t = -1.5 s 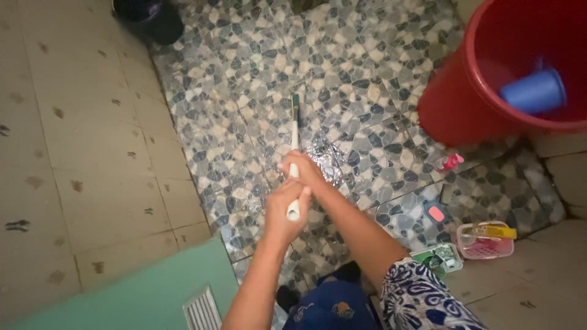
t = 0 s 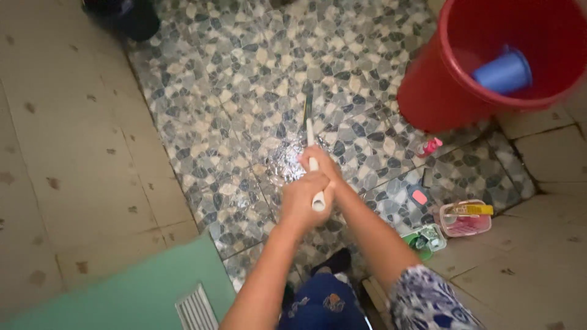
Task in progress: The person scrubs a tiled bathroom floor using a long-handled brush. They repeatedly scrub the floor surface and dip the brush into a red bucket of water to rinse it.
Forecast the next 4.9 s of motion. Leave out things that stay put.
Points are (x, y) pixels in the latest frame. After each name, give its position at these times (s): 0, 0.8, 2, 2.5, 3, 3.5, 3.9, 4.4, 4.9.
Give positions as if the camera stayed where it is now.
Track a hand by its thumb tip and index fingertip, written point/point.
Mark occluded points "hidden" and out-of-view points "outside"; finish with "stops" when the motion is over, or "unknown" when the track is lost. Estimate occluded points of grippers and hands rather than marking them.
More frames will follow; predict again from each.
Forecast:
white long-handled scrub brush with green head: (311, 139) (308, 129) (328, 121) (325, 136) (309, 173) (306, 193) (303, 198) (302, 200) (281, 199)
left hand: (333, 186)/(325, 190) (311, 163)/(308, 171) (332, 155)/(330, 158) (334, 177)/(326, 181) (311, 214)/(307, 216) (306, 238)/(302, 238) (308, 246)/(303, 245) (307, 249)/(302, 248) (287, 249)/(282, 251)
right hand: (297, 161)/(305, 166) (291, 149)/(297, 149) (310, 149)/(316, 153) (306, 165)/(314, 166) (292, 197)/(297, 197) (286, 210)/(295, 210) (287, 225)/(293, 222) (288, 229)/(291, 224) (275, 214)/(276, 219)

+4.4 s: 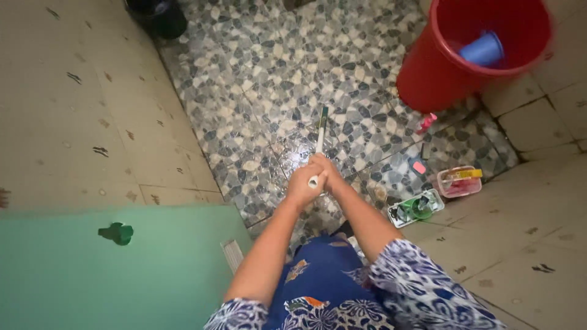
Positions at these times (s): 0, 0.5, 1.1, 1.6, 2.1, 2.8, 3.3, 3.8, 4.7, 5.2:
white long-handled scrub brush with green head: (320, 142) (302, 142) (301, 138) (307, 126) (308, 124) (301, 129) (288, 125) (281, 120) (264, 125) (253, 148)
left hand: (326, 175)/(321, 177) (311, 173)/(306, 177) (306, 164)/(302, 170) (312, 159)/(312, 160) (314, 152)/(310, 158) (310, 154)/(305, 159) (301, 152)/(299, 154) (297, 147)/(295, 148) (277, 150)/(276, 152) (269, 179)/(267, 179)
right hand: (306, 172)/(309, 168) (295, 162)/(296, 166) (289, 168)/(293, 165) (297, 161)/(301, 161) (298, 159)/(303, 157) (295, 158)/(296, 157) (289, 160)/(291, 157) (286, 155)/(290, 153) (265, 161)/(272, 161) (258, 183)/(264, 183)

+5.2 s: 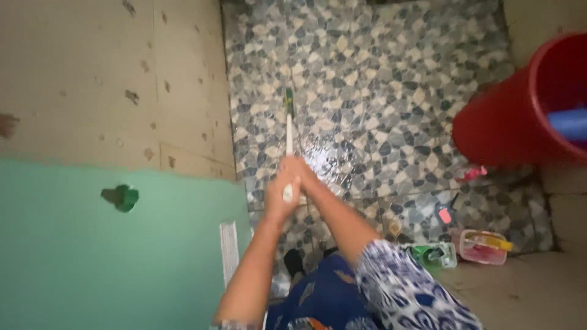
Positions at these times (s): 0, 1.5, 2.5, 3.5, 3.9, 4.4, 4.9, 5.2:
white long-handled scrub brush with green head: (289, 139) (324, 165) (289, 174) (298, 171) (299, 167) (308, 162) (313, 165) (309, 153)
left hand: (299, 179)/(297, 178) (336, 203)/(328, 173) (308, 203)/(301, 175) (298, 204)/(293, 175) (306, 200)/(306, 175) (304, 203)/(304, 176) (305, 203)/(308, 176) (307, 202)/(311, 176)
right hand: (279, 174)/(285, 176) (351, 197)/(352, 189) (327, 207)/(328, 202) (335, 204)/(335, 198) (318, 210)/(325, 199) (329, 216)/(331, 200) (333, 212)/(333, 204) (328, 208)/(328, 198)

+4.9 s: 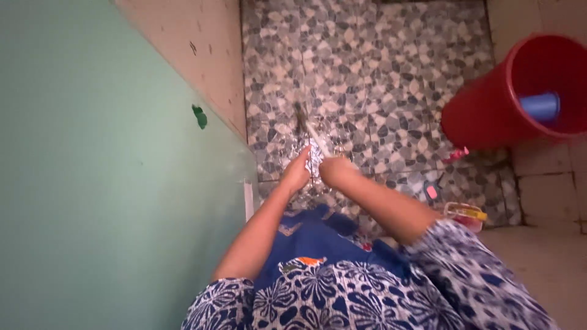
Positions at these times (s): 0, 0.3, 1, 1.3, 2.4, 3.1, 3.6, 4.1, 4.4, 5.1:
white long-handled scrub brush with green head: (314, 136) (310, 127) (317, 137) (317, 131) (327, 130) (329, 145) (331, 138) (329, 126) (325, 136) (344, 119)
left hand: (305, 168)/(309, 145) (307, 167)/(311, 145) (310, 166)/(317, 143) (312, 165)/(319, 144) (315, 171)/(325, 149) (318, 174)/(328, 150) (322, 169)/(333, 146) (340, 156)/(339, 130) (342, 151)/(337, 151) (354, 145)/(349, 148)
right hand: (329, 177)/(329, 171) (324, 175)/(325, 167) (328, 180)/(328, 173) (326, 163)/(326, 161) (343, 171)/(343, 166) (347, 188)/(346, 181) (338, 173)/(341, 173) (338, 142)/(339, 148) (362, 132)/(355, 128) (370, 136)/(365, 131)

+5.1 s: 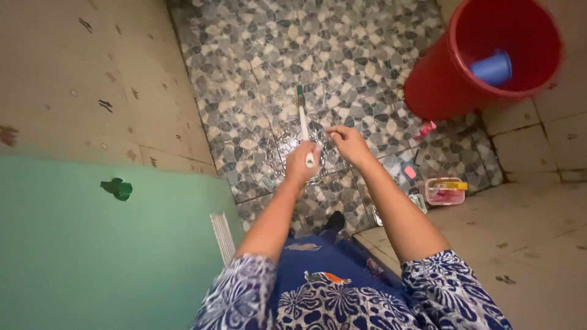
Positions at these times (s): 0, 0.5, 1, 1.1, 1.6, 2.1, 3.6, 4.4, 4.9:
white long-handled scrub brush with green head: (304, 124) (288, 113) (310, 114) (312, 106) (329, 133) (323, 129) (326, 112) (332, 89) (333, 102)
left hand: (318, 148)/(315, 151) (301, 135)/(300, 132) (327, 143)/(324, 135) (333, 135)/(325, 115) (314, 151)/(297, 122) (299, 147)/(282, 131) (331, 149)/(333, 132) (316, 145)/(330, 117) (340, 128)/(336, 128)
right hand: (333, 135)/(328, 130) (335, 132)/(332, 127) (329, 134)/(327, 141) (328, 133)/(326, 140) (352, 169)/(354, 163) (344, 161)/(346, 159) (341, 152)/(343, 150) (337, 132)/(338, 131) (331, 131)/(333, 109)

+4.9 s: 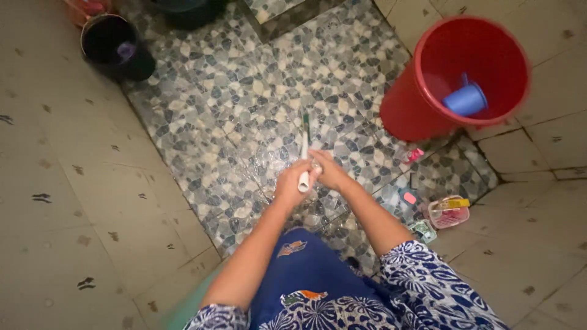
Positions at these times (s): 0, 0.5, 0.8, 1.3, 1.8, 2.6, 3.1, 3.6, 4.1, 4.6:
white long-handled scrub brush with green head: (305, 149) (326, 129) (343, 126) (344, 109) (345, 101) (353, 118) (356, 118) (366, 93) (366, 111) (371, 86)
left hand: (318, 172)/(315, 172) (326, 168)/(328, 162) (344, 161)/(343, 158) (353, 139)/(353, 137) (354, 135)/(354, 132) (367, 140)/(366, 139) (367, 147)/(367, 145) (384, 130)/(375, 108) (373, 157)/(376, 135) (348, 151)/(352, 125)
right hand: (314, 172)/(310, 152) (321, 142)/(317, 150) (333, 140)/(331, 139) (335, 125)/(331, 130) (337, 117)/(334, 120) (339, 134)/(339, 138) (342, 138)/(342, 137) (379, 116)/(370, 120) (382, 147)/(388, 152) (381, 116)/(384, 119)

